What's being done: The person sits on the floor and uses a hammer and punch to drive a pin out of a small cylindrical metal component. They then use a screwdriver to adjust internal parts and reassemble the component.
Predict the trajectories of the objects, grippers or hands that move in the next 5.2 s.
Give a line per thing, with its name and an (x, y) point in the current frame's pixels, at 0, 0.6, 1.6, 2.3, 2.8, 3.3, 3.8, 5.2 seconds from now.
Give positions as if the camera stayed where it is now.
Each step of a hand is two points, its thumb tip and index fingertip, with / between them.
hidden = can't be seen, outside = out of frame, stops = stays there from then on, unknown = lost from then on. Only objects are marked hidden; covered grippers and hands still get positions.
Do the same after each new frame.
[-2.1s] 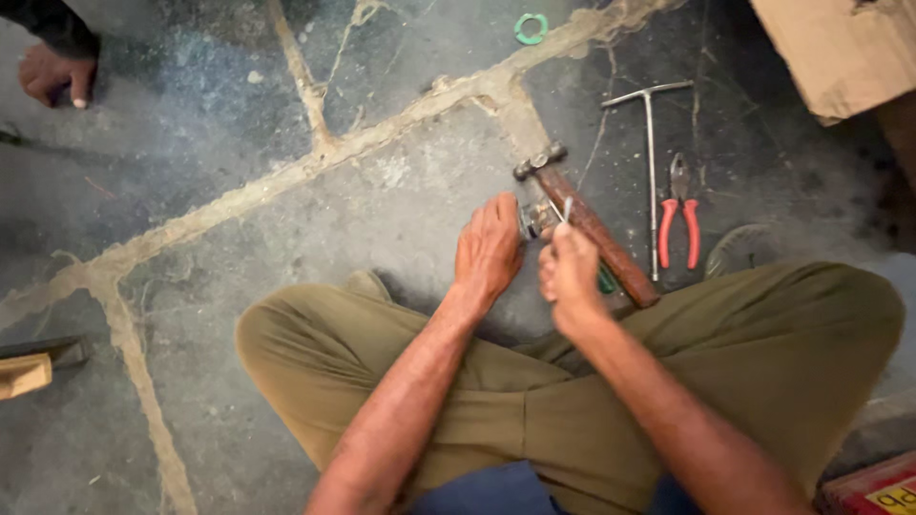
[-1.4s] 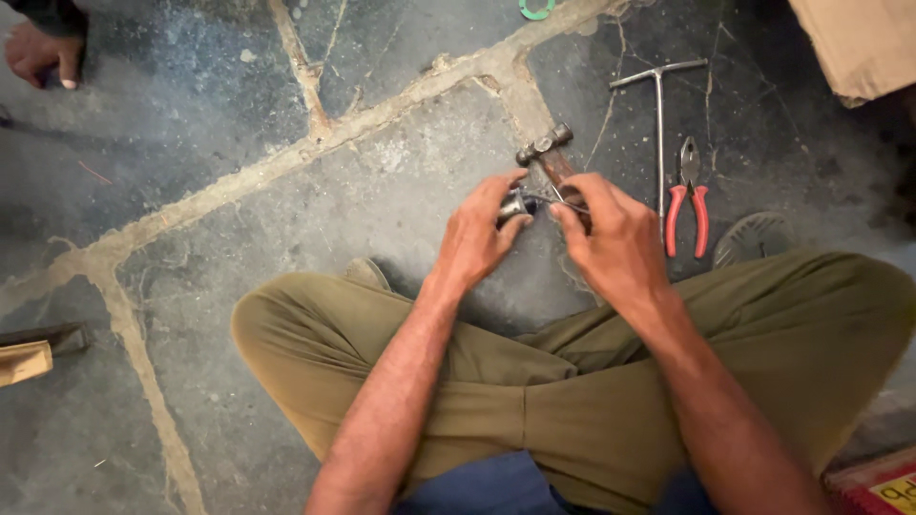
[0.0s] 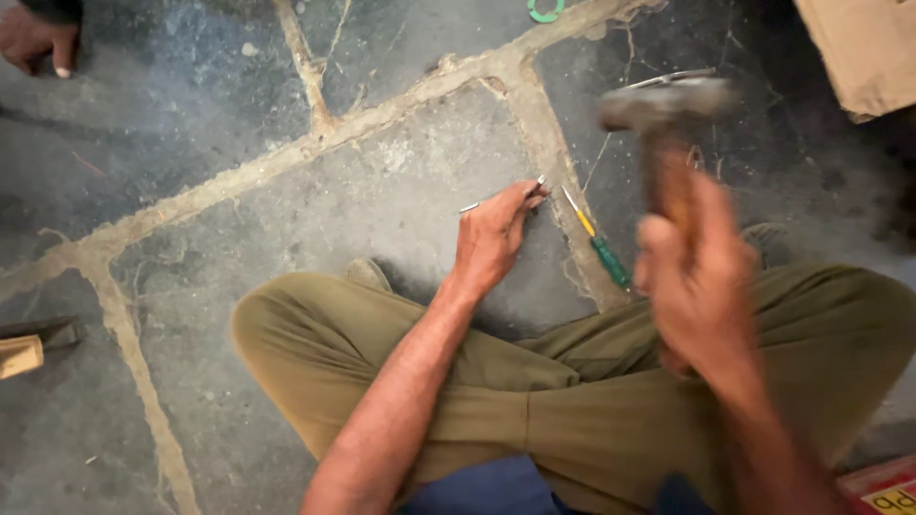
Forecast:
wooden-handled ball-peen hammer: (671, 193) (766, 245) (648, 233) (621, 253) (613, 252) (605, 246) (620, 235) (633, 207)
thin flat-tipped steel punch: (531, 192) (535, 193) (532, 196) (538, 202) (537, 201) (533, 203) (537, 202) (546, 267)
left hand: (526, 203)/(536, 183) (526, 205)/(534, 184) (531, 209)/(535, 192) (527, 216)/(538, 196) (525, 214)/(538, 194) (530, 212)/(534, 194) (532, 216)/(535, 199) (523, 243)/(507, 197)
right hand: (654, 226)/(670, 182) (668, 243)/(695, 159) (626, 248)/(670, 165) (619, 285)/(630, 209) (609, 274)/(626, 204) (598, 270)/(616, 200) (615, 266)/(633, 184) (533, 263)/(537, 284)

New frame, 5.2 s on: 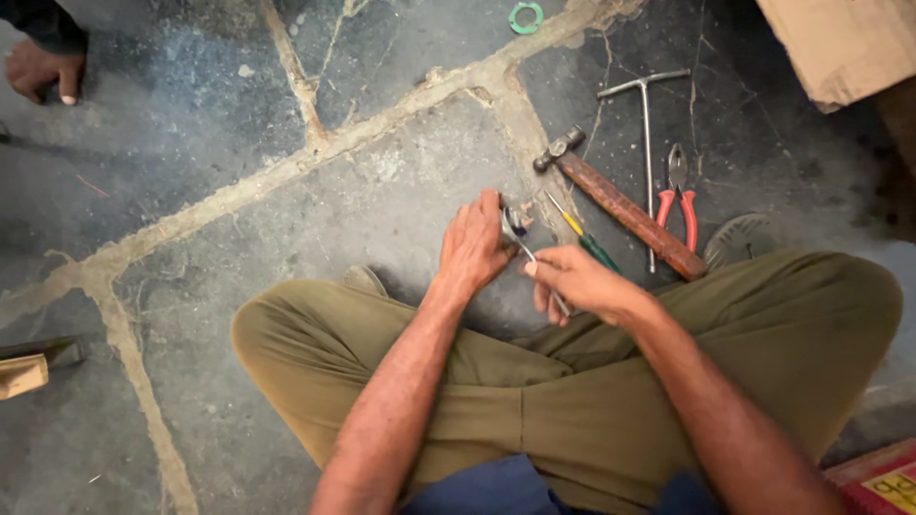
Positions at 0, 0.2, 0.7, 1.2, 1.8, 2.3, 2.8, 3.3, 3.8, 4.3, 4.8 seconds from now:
wooden-handled ball-peen hammer: (620, 206) (620, 206) (620, 206) (620, 206) (611, 198) (604, 201) (642, 156) (663, 191) (650, 197) stops
thin flat-tipped steel punch: (538, 267) (562, 256) (554, 226) (550, 223) (496, 170) (510, 177) (521, 190) (518, 192) (518, 187) (518, 183) (518, 180)
left hand: (516, 246)/(498, 201) (531, 258)/(517, 216) (518, 237)/(501, 201) (526, 232)/(521, 185) (511, 184)/(518, 170) (521, 194)/(520, 183) (520, 208)/(519, 195) (522, 205)/(520, 200) (525, 197)/(517, 197) stops
right hand: (526, 264)/(530, 284) (555, 251)/(539, 265) (546, 226)/(536, 233) (554, 228)/(554, 213) (589, 201)/(617, 176) (587, 207)/(609, 182) (637, 162)/(645, 152) (675, 187)/(654, 197) (657, 184)/(636, 199) (655, 183)/(636, 195) (649, 183)/(633, 194)

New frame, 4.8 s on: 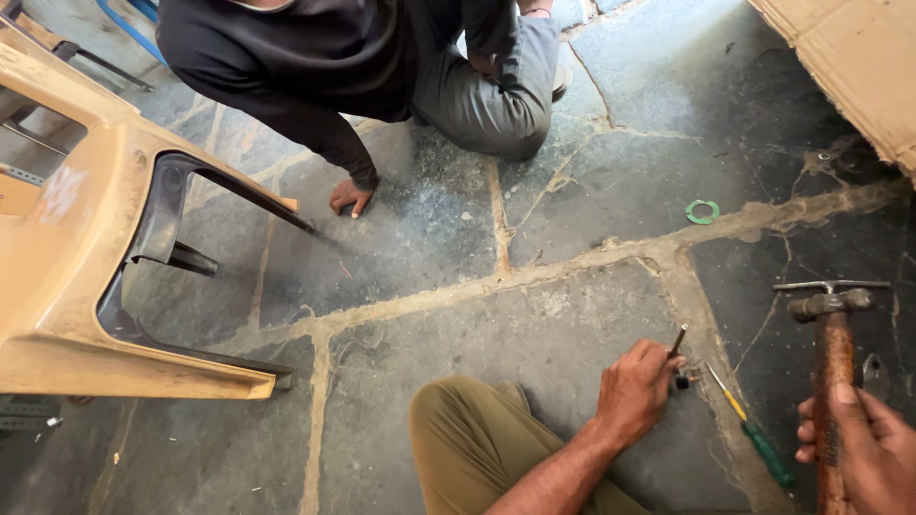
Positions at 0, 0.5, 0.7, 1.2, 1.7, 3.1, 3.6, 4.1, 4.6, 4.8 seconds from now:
wooden-handled ball-peen hammer: (833, 401) (836, 409) (834, 408) (810, 419) outside (800, 448) (777, 422) (774, 413) (747, 433) (770, 426)
thin flat-tipped steel punch: (676, 345) (656, 334) (658, 334) (686, 366) (685, 367) (672, 358) (675, 368) (674, 365) (668, 378) (678, 375)
left hand: (680, 362)/(669, 361) (665, 356)/(661, 353) (668, 354)/(664, 351) (682, 377)/(677, 367) (674, 376)/(678, 367) (668, 368)/(673, 359) (662, 376)/(675, 363) stops
right hand: (837, 386)/(816, 393) (838, 391)/(807, 402) (840, 392)/(809, 400) (797, 446)/(844, 390) (870, 464)/(910, 404) (792, 476)/(817, 415) (792, 442)/(813, 375) (777, 429)/(795, 368) (746, 448)/(755, 382) (778, 462)/(791, 399)

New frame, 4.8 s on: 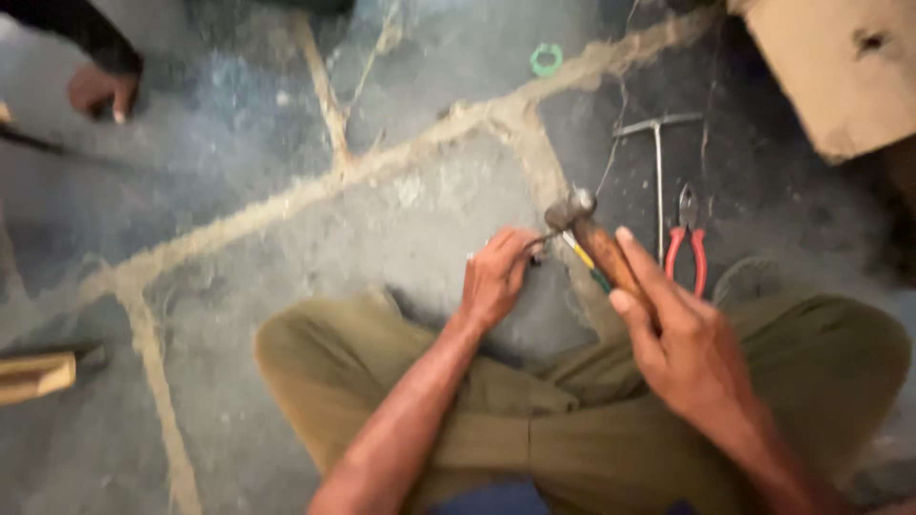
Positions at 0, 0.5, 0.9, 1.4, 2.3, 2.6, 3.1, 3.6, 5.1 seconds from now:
wooden-handled ball-peen hammer: (615, 272) (636, 267) (655, 282) (614, 293) (746, 305) (629, 267) (637, 239) (605, 216) (618, 243)
thin flat-tipped steel punch: (537, 240) (521, 218) (529, 232) (529, 236) (537, 228) (534, 225) (534, 218) (550, 227) (561, 241)
left hand: (527, 249)/(537, 237) (525, 236)/(530, 229) (523, 245)/(527, 229) (521, 246)/(528, 230) (523, 246)/(529, 229) (520, 245)/(526, 227) (518, 241)/(526, 229) (536, 238)/(532, 228) (538, 272)/(534, 229)
right hand: (623, 302)/(632, 243) (627, 276)/(641, 221) (647, 303)/(667, 241) (616, 321)/(628, 256) (720, 320)/(773, 244) (629, 289)/(647, 224) (631, 253)/(652, 195) (590, 221)/(610, 183) (552, 242)/(553, 239)

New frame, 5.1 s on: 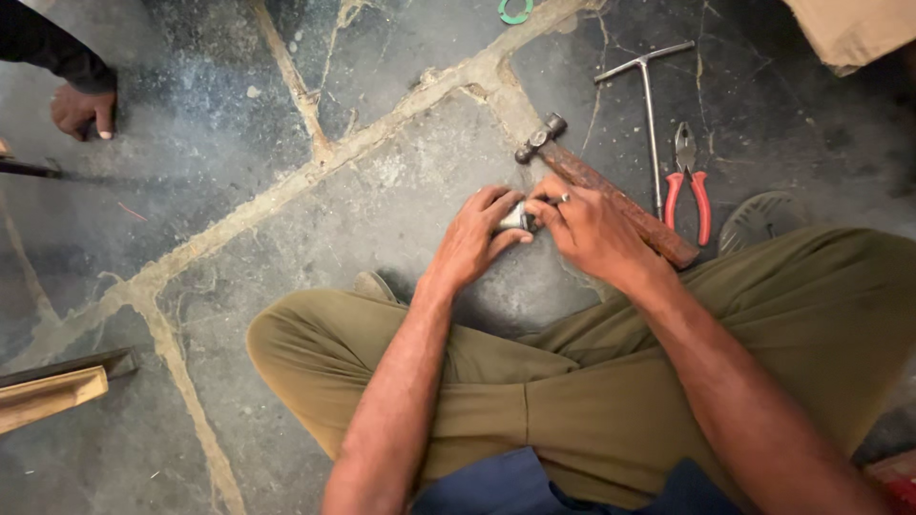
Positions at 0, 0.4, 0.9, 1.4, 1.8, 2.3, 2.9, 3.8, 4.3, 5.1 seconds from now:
wooden-handled ball-peen hammer: (608, 199) (608, 199) (599, 195) (651, 250) (757, 282) (754, 263) (611, 249) (672, 253) (583, 244) (605, 194)
thin flat-tipped steel punch: (547, 203) (543, 197) (533, 201) (541, 202) (539, 200) (542, 200) (534, 200) (531, 198) (518, 200) (532, 198)
left hand: (530, 238)/(521, 194) (534, 216)/(536, 193) (534, 212)/(534, 199) (533, 215)/(537, 202) (536, 213)/(536, 202) (537, 214)/(536, 202) (532, 215)/(534, 199) (529, 209)/(530, 196) (516, 207)/(518, 189) (519, 236)/(498, 198)
right hand: (538, 205)/(538, 202) (532, 203)/(537, 188) (575, 202)/(589, 163) (618, 266)/(631, 197) (699, 300)/(765, 214) (688, 281)/(742, 194) (618, 274)/(635, 204) (647, 265)/(688, 213) (589, 267)/(597, 201) (586, 200)/(599, 154)

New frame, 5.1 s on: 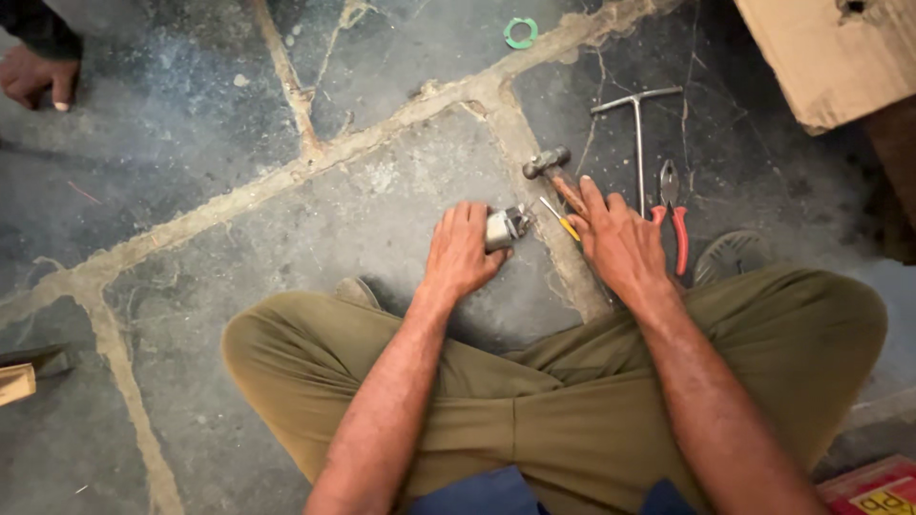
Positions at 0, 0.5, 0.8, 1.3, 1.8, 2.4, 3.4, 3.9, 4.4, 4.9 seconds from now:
wooden-handled ball-peen hammer: (590, 219) (607, 231) stops
small cylindrical metal component: (501, 229) (488, 240) (489, 247) (487, 245) (499, 235) (512, 238) (507, 240) (501, 233) (510, 228) (508, 224)
thin flat-tipped steel punch: (523, 217) (530, 217) (521, 240) (522, 243) (535, 267) (549, 273) (549, 280) (592, 239) (564, 252) (523, 293)
left hand: (505, 253)/(488, 214) (480, 264)/(470, 229) (469, 249)/(471, 233) (471, 248)/(477, 231) (501, 256)/(483, 219) (528, 260)/(510, 223) (525, 266)/(519, 225) (502, 261)/(524, 225) (528, 261)/(529, 210) (534, 257)/(532, 221)
right hand: (573, 223)/(588, 181) (552, 238)/(562, 180) (523, 245)/(536, 243) (515, 247)/(551, 240) (534, 272)/(552, 281) (554, 273)/(552, 298) (553, 288)/(563, 291) (595, 250)/(603, 231) (566, 264)/(572, 239) (571, 249)/(582, 221)

